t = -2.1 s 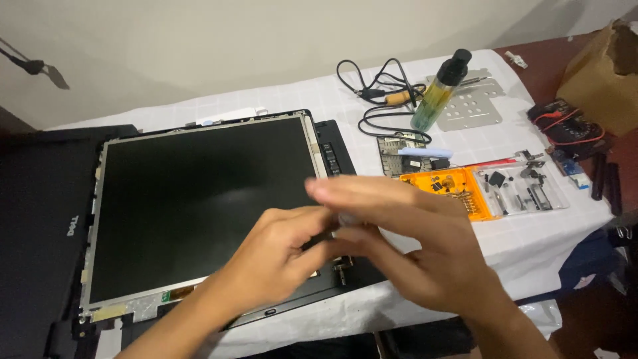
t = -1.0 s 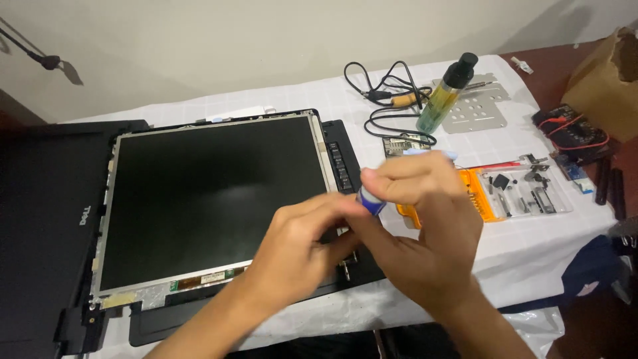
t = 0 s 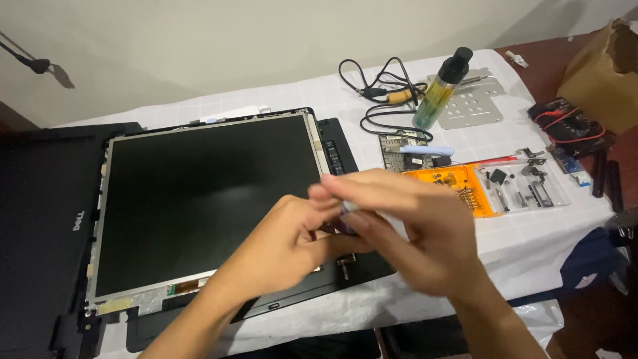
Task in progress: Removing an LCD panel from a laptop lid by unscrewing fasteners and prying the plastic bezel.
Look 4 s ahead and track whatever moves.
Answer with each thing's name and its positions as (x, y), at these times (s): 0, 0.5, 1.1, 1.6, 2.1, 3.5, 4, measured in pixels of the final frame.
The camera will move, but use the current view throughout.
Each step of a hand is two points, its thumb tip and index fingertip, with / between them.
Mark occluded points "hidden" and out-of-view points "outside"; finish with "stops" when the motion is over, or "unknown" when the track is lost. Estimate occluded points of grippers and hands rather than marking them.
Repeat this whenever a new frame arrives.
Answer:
blue-handled screwdriver: (348, 215) (356, 209) (368, 206) (364, 206) (355, 214) (296, 199) (347, 182)
left hand: (362, 241)/(380, 232) (372, 228)/(367, 226) (368, 242)/(369, 226) (368, 241)/(361, 243) (360, 244)/(370, 240) (267, 248)/(266, 216) (135, 235)/(111, 215)
right hand: (352, 213)/(327, 180) (367, 210)/(344, 180) (338, 205)/(346, 193) (355, 210)/(341, 187) (365, 197)/(340, 192) (281, 206)/(283, 200) (336, 159)/(330, 163)

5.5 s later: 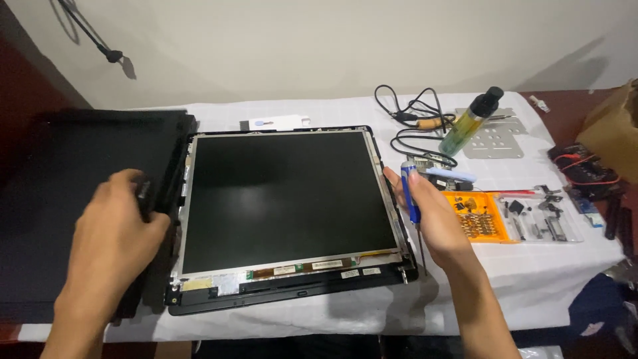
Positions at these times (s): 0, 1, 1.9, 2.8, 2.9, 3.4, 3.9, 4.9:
blue-handled screwdriver: (412, 201) (421, 199) (400, 203) (379, 124) (382, 127) (377, 133) (376, 136) (396, 132)
black Dell screen bezel: (148, 195) (264, 270) (271, 275) (271, 274) (271, 274) (267, 277) (273, 277) (287, 280)
laptop lid with LCD panel: (286, 203) (255, 203) (257, 204) (258, 202) (259, 203) (256, 205) (261, 204) (281, 203)
left hand: (154, 218)/(141, 178) (237, 303)/(276, 274) (249, 302)/(279, 280) (175, 159)/(144, 150) (165, 158)/(144, 152) (163, 159)/(146, 147) (165, 163)/(156, 150) (332, 129)/(333, 124)
right hand: (414, 173)/(400, 194) (380, 205)/(408, 206) (366, 207)/(396, 217) (348, 136)/(367, 135) (348, 138)/(367, 139) (347, 146)/(369, 147) (349, 148)/(364, 146) (364, 138)/(380, 139)

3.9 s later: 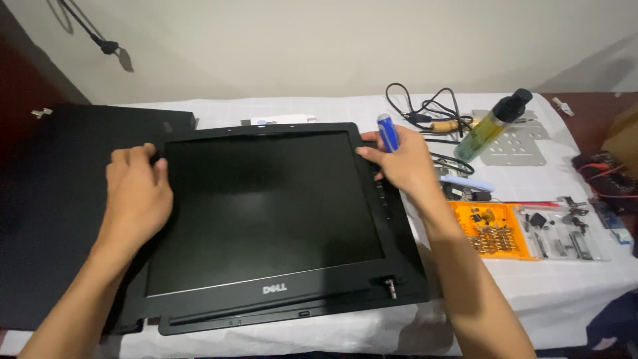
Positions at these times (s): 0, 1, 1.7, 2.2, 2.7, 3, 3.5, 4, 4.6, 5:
blue-handled screwdriver: (390, 139) (411, 135) (412, 133) (412, 132) (413, 133) (427, 128) (428, 129) (431, 129) (421, 129) (426, 128)
black Dell screen bezel: (274, 289) (289, 293) (286, 294) (286, 293) (288, 294) (286, 303) (287, 312) (294, 311) (300, 315) (305, 314)
laptop lid with LCD panel: (263, 209) (284, 209) (280, 208) (281, 208) (282, 211) (279, 210) (285, 217) (296, 216) (299, 222) (303, 222)
left hand: (161, 164)/(152, 149) (342, 130)/(343, 125) (350, 132)/(339, 130) (348, 133)/(347, 129) (374, 132)/(367, 131) (376, 126)/(371, 125) (375, 132)/(372, 127) (314, 131)/(311, 129) (320, 131)/(316, 132) (324, 129)/(317, 133)
right hand: (359, 151)/(376, 149) (375, 140)/(392, 141) (382, 137)/(399, 138) (379, 139)/(394, 136) (378, 140)/(397, 139) (391, 119)/(408, 130) (392, 125)/(411, 132) (394, 125)/(414, 131) (388, 128)/(404, 135) (388, 125)/(408, 128)

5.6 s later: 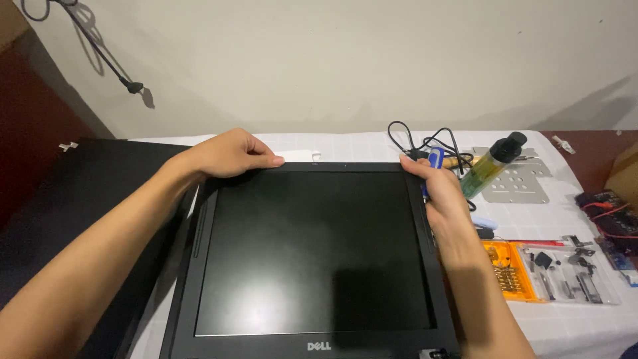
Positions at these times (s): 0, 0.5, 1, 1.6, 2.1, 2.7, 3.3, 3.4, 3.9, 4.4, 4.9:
blue-handled screwdriver: (435, 165) (430, 164) (434, 163) (439, 160) (434, 162) (435, 164) (434, 165) (435, 165) (438, 162) (451, 160) (421, 168)
black Dell screen bezel: (319, 346) (305, 342) (305, 343) (312, 334) (313, 340) (308, 346) (303, 341) (302, 337) (300, 327) (297, 302) (288, 305)
laptop lid with LCD panel: (314, 248) (307, 246) (308, 246) (314, 240) (313, 245) (309, 249) (306, 246) (306, 243) (309, 235) (315, 221) (301, 222)
left hand: (281, 163)/(280, 170) (323, 158)/(316, 167) (345, 164)/(334, 170) (261, 152)/(255, 153) (267, 161)/(274, 153) (324, 163)/(317, 162) (283, 165)/(280, 162) (285, 163)/(282, 160) (238, 152)/(236, 151) (221, 176)/(225, 188) (192, 189)/(194, 199)
right hand: (397, 159)/(411, 164) (394, 160)/(406, 166) (397, 159)/(409, 166) (403, 156)/(416, 165) (392, 158)/(409, 167) (391, 158)/(412, 166) (397, 161)/(415, 168) (397, 160)/(415, 167) (400, 158)/(416, 165) (413, 152)/(424, 163) (388, 164)/(404, 165)

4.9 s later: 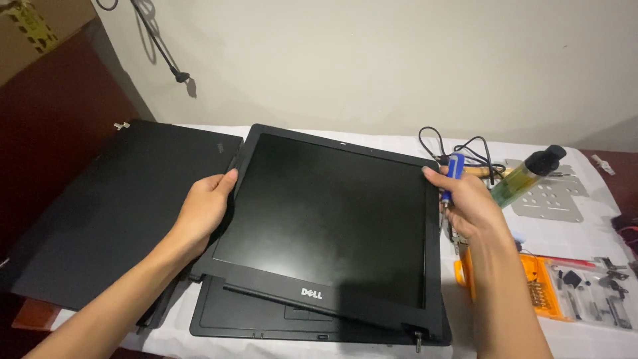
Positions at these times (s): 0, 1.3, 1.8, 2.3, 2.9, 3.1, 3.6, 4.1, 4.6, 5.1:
blue-handled screwdriver: (454, 175) (464, 167) (448, 174) (452, 172) (451, 172) (446, 172) (444, 175) (433, 183) (422, 194) (451, 246)
black Dell screen bezel: (311, 293) (321, 298) (315, 306) (316, 311) (317, 318) (313, 321) (307, 316) (301, 321) (300, 291) (305, 286)
laptop lid with LCD panel: (329, 215) (333, 217) (325, 222) (322, 225) (323, 228) (319, 229) (315, 226) (307, 232) (301, 214) (308, 212)
left hand: (232, 175)/(230, 184) (256, 144)/(253, 152) (250, 154)/(237, 144) (319, 146)/(315, 151) (327, 148)/(323, 150) (349, 151)/(343, 154) (369, 151)/(357, 155) (398, 160)/(385, 160) (372, 146)/(360, 147) (381, 145)/(370, 143)
right hand: (420, 167)/(435, 171) (431, 160)/(445, 166) (420, 163)/(432, 168) (422, 161)/(436, 168) (423, 163)/(436, 171) (422, 165)/(434, 172) (425, 167)/(434, 175) (414, 165)/(421, 172) (393, 204)/(409, 195) (417, 259)/(436, 249)

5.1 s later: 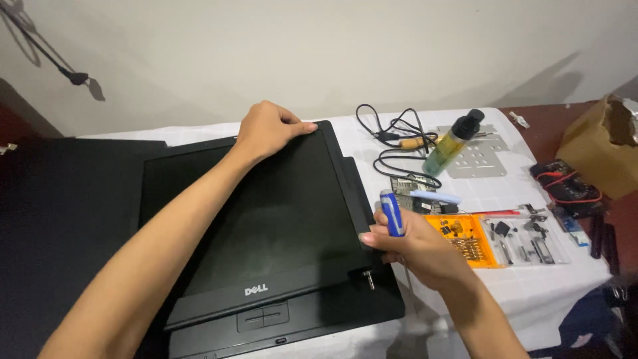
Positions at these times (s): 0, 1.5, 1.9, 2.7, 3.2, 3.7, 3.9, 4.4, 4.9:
blue-handled screwdriver: (394, 218) (396, 327) (380, 334) outside outside outside outside outside hidden
black Dell screen bezel: (256, 289) (241, 287) (250, 278) (250, 283) (246, 320) (247, 317) (254, 305) (255, 345) (280, 340)
laptop lid with LCD panel: (247, 210) (231, 227) (230, 226) (239, 230) (226, 259) (212, 263) (216, 256) (219, 275) (246, 270)
left hand: (313, 128)/(303, 127) (276, 303)/(253, 267) (272, 289)/(261, 267) (223, 307)/(226, 283) (215, 348)/(209, 307) (52, 353)/(61, 341) (64, 339)/(69, 336) outside (90, 330)/(110, 337)
right hand: (364, 238)/(381, 224) (345, 295)/(380, 321) (339, 302)/(361, 317) (337, 315)/(358, 330) outside outside (271, 351)/outside outside (282, 352)/outside

